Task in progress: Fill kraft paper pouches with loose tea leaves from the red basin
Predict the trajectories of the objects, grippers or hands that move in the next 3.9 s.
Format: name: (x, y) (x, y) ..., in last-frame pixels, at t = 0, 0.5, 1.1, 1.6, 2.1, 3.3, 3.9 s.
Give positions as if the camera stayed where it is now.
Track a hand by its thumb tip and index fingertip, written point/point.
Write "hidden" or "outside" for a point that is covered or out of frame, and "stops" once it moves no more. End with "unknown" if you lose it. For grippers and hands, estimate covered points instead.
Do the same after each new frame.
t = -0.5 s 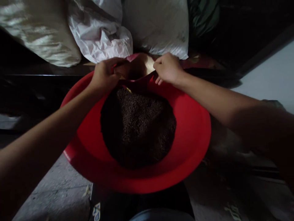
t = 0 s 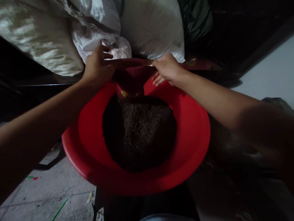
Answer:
red kraft paper pouch: (131, 77) (137, 62) (143, 85) (140, 89) hidden (136, 93) (142, 92)
right hand: (149, 61)/(152, 67) (153, 41)/(155, 54) (155, 84)/(153, 87) unknown

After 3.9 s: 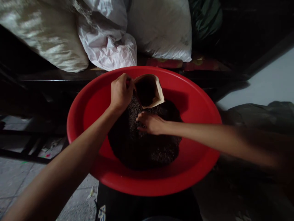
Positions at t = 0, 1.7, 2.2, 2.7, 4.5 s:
red kraft paper pouch: (148, 91) (144, 98) (146, 97) (146, 98) hidden
left hand: (133, 79)/(133, 83) (132, 90)/(134, 88) (130, 91)/(135, 87) (134, 88)/(138, 89) unknown
right hand: (137, 127)/(136, 120) (142, 93)/(140, 95) (144, 136)/(139, 127) (143, 166)/(127, 143) unknown

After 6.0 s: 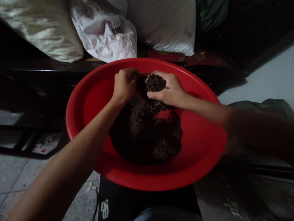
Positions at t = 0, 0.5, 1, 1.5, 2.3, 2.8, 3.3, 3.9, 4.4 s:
red kraft paper pouch: (143, 85) (145, 81) (147, 76) (146, 77) (147, 81) (141, 83) (135, 83) (136, 87) (137, 91)
right hand: (146, 97)/(145, 88) (137, 60)/(138, 69) (153, 96)/(154, 95) (150, 121)/(146, 113) (154, 94)/(155, 81) (160, 81)/(156, 63) (154, 76)/(157, 75) (161, 70)/(158, 73) (141, 74)/(140, 74)

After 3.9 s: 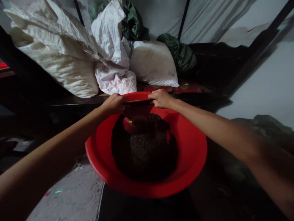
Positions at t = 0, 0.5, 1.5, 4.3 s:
left hand: (126, 106)/(125, 107) (124, 105)/(125, 106) (112, 111)/(112, 113) unknown
right hand: (154, 102)/(152, 103) (140, 105)/(139, 105) (153, 110)/(153, 111) (165, 91)/(166, 90)

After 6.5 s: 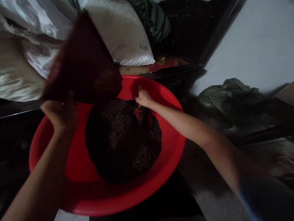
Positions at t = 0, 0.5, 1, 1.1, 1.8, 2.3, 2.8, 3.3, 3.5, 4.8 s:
red kraft paper pouch: hidden (114, 89) (117, 100) (120, 101) (124, 105) (128, 100) (136, 99) (136, 98) (136, 99) (133, 99)
dark loose tea leaves: (123, 140) (123, 140) (123, 140) (130, 144) (127, 145) (129, 143) (120, 148) (126, 150) (126, 149) (130, 146)
right hand: (130, 97)/(130, 90) (130, 102)/(124, 93) unknown

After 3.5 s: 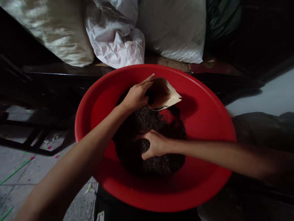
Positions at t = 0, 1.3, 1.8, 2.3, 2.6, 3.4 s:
red kraft paper pouch: (163, 95) (158, 95) (153, 94) (150, 91) (155, 90) (154, 98)
left hand: (142, 97)/(156, 83) (141, 98)/(154, 83) (138, 96)/(150, 81) (138, 98)/(153, 82) (140, 99)/(155, 82) (140, 100)/(154, 86)
right hand: (140, 157)/(132, 143) (147, 142)/(152, 130) (152, 157)/(147, 143) (149, 95)/(151, 85) (149, 106)/(148, 104) (136, 181)/(122, 161)

